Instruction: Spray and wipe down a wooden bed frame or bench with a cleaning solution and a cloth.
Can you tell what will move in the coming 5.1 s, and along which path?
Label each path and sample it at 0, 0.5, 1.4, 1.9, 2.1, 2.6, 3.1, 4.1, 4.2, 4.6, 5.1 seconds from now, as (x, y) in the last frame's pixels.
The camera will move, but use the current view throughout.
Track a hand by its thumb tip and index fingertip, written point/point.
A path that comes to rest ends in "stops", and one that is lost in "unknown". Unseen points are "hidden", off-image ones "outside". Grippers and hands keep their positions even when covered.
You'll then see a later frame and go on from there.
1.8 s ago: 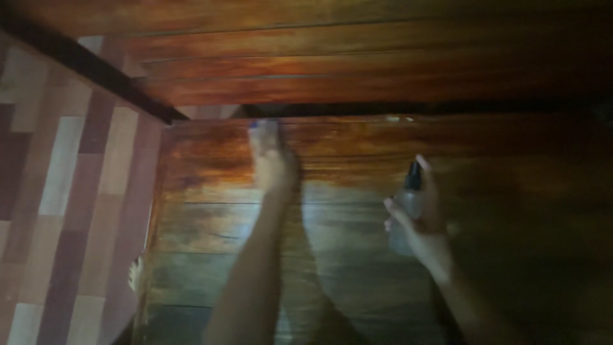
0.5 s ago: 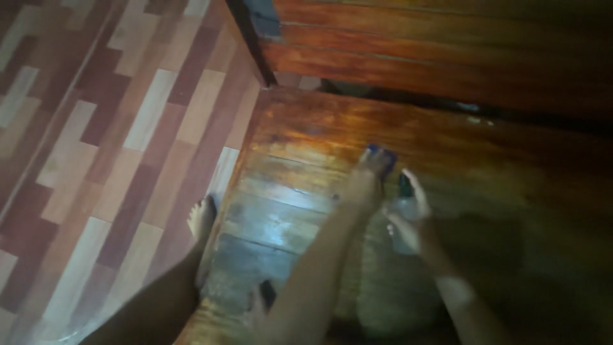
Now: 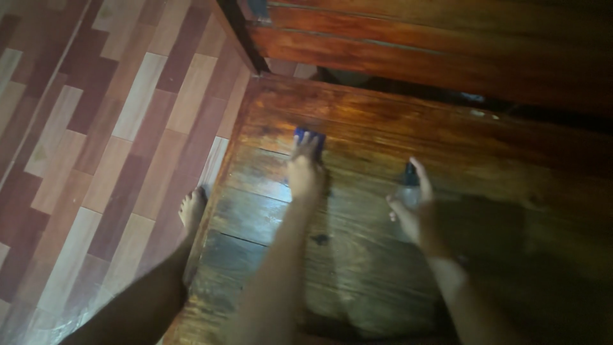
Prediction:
blue cloth: (309, 141) (269, 136) (269, 126) (291, 102) (250, 88) (320, 107) (322, 98) (226, 145) (241, 148) (231, 141) (284, 136)
small clear spray bottle with black nozzle: (409, 198) (408, 197) (309, 176) (317, 176) (317, 177) (320, 173) (317, 173) (310, 178) (315, 179) (312, 176) (317, 172)
left hand: (314, 158)/(318, 138) (274, 149)/(278, 132) (272, 138)/(272, 116) (202, 198)/(196, 191) (195, 207)/(187, 192) (197, 207)/(186, 191) (196, 204)/(191, 195) (229, 151)/(232, 146) (252, 158)/(254, 151) (245, 149)/(251, 137) (289, 153)/(299, 139)
right hand: (390, 199)/(411, 160) (388, 196)/(409, 160) (304, 179)/(308, 142) (313, 181)/(311, 141) (310, 181)/(312, 143) (315, 176)/(318, 139) (311, 179)/(314, 139) (306, 184)/(305, 146) (312, 186)/(309, 147) (304, 180)/(308, 142) (311, 181)/(315, 139)

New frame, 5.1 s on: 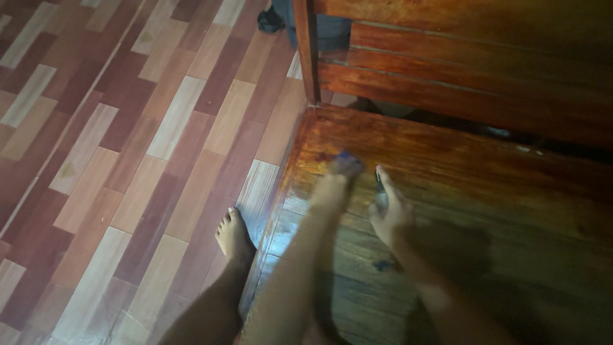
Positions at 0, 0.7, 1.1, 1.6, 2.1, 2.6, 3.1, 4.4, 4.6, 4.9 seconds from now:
blue cloth: (347, 161) (316, 134) (314, 138) (323, 127) (334, 148) (329, 149) (338, 137) (336, 148) (337, 146) (340, 146)
left hand: (351, 178)/(361, 166) (321, 145)/(314, 127) (316, 139)/(300, 135) (336, 128)/(332, 106) (314, 141)/(311, 134) (311, 133)/(302, 132) (349, 165)/(351, 151) (323, 144)/(337, 139) (336, 167)/(338, 159) (334, 171)/(338, 155)

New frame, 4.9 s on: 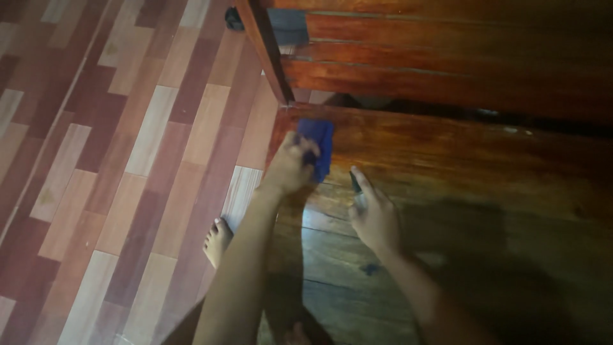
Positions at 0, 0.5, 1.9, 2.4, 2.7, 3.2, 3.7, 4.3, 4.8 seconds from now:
blue cloth: (316, 148) (314, 149) (311, 136) (335, 146) (327, 143) (303, 143) (281, 148) (281, 127) (331, 132)
small clear spray bottle with black nozzle: (360, 199) (358, 202) (365, 205) (362, 206) (359, 208) (356, 204) (359, 202) (352, 209) (443, 234)
left hand: (312, 174)/(315, 157) (312, 166)/(308, 140) (323, 147)/(315, 116) (332, 162)/(341, 134) (330, 151)/(326, 121) (313, 157)/(307, 133) (277, 158)/(282, 142) (289, 140)/(287, 119) (325, 139)/(327, 124)
right hand: (353, 207)/(355, 167) (353, 207)/(355, 168) (360, 210)/(361, 174) (357, 212)/(358, 173) (353, 214)/(354, 174) (349, 211)/(351, 171) (352, 208)/(353, 171) (347, 213)/(349, 175) (427, 235)/(442, 198)

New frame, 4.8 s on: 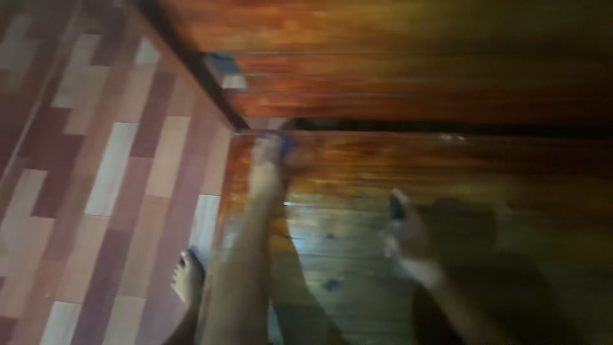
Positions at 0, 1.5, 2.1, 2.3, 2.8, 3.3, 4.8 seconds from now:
blue cloth: (282, 146) (232, 190) (351, 186) (330, 171) (394, 165) (284, 140) (350, 182)
small clear spray bottle with black nozzle: (398, 228) (398, 231) (399, 233) (401, 232) (424, 222) (432, 210) (443, 210)
left hand: (276, 153)/(277, 139) (233, 201)/(237, 187) (350, 199)/(357, 182) (332, 184)/(329, 160) (382, 189)/(387, 155) (293, 155)/(285, 133) (348, 203)/(362, 180)
right hand: (384, 232)/(393, 195) (384, 238)/(388, 195) (387, 241)/(390, 197) (388, 239)/(395, 194) (405, 227)/(422, 182) (412, 215)/(435, 172) (424, 210)/(447, 167)

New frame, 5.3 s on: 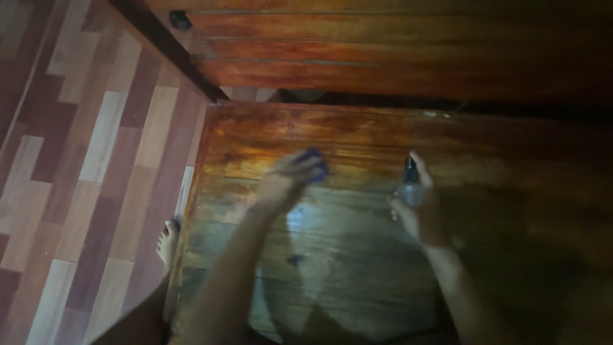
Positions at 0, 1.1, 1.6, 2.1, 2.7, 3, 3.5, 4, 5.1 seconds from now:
blue cloth: (314, 167) (330, 157) (407, 173) (411, 171) (351, 137) (435, 155) (405, 118) (341, 104) (458, 124)
small clear spray bottle with black nozzle: (410, 194) (437, 187) (473, 203) (483, 196) (501, 195) (485, 188) (482, 186) (481, 185) (488, 178)
left hand: (299, 182)/(318, 169) (323, 177)/(335, 158) (390, 190)/(413, 180) (406, 189)/(422, 176) (353, 153)/(362, 136) (428, 168)/(438, 145) (405, 139)/(420, 112) (348, 117)/(345, 95) (442, 137)/(470, 122)
right hand: (391, 199)/(412, 153) (415, 187)/(444, 146) (453, 204)/(482, 163) (461, 195)/(492, 155) (477, 191)/(512, 152) (459, 190)/(495, 147) (460, 189)/(496, 148) (457, 184)/(500, 143) (463, 176)/(510, 139)

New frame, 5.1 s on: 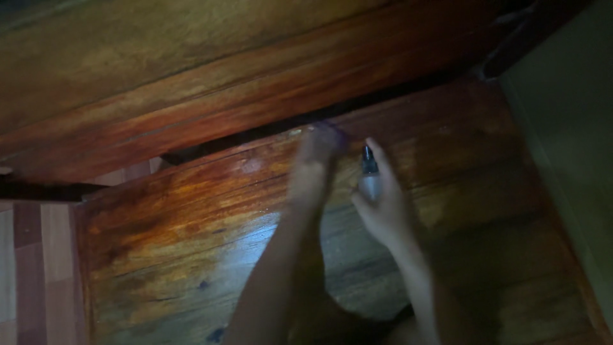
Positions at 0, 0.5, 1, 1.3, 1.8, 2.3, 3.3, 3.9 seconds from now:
blue cloth: (329, 137) (345, 146) (285, 127) (346, 154) (369, 170) (343, 199) (361, 128) (298, 205)
small clear spray bottle with black nozzle: (370, 184) (367, 183) (360, 180) (367, 182) (441, 195) (447, 204) (445, 193) (417, 217)
left hand: (322, 154)/(337, 132) (352, 172)/(356, 151) (288, 149)/(281, 117) (337, 180)/(358, 162) (365, 192)/(381, 163) (331, 216)/(350, 200) (361, 142)/(366, 121) (293, 230)/(300, 200)
right hand: (349, 190)/(372, 140) (346, 186)/(367, 139) (342, 184)/(358, 136) (344, 188)/(363, 136) (422, 201)/(449, 157) (426, 208)/(457, 168) (420, 190)/(464, 153) (399, 220)/(426, 163)

